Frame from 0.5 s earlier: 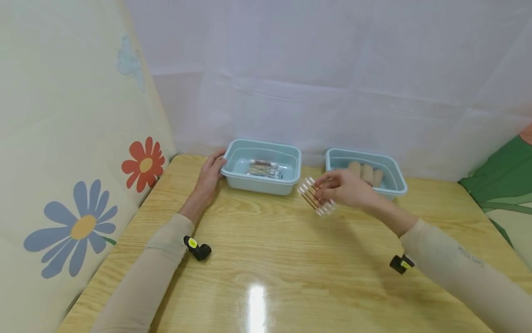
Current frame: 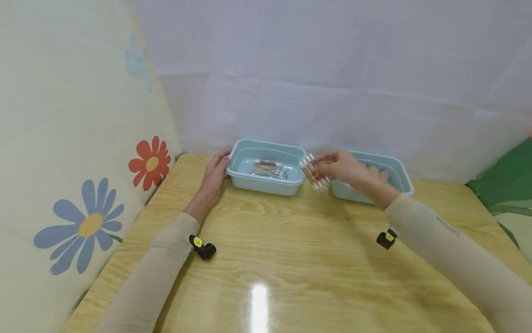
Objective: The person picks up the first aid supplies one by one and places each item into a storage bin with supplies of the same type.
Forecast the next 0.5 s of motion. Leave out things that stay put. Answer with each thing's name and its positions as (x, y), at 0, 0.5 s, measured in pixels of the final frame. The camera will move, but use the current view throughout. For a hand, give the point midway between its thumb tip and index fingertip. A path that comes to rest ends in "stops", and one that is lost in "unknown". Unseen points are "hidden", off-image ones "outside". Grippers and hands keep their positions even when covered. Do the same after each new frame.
pack of cotton swabs: (314, 172) (300, 163)
right hand: (295, 166) (284, 159)

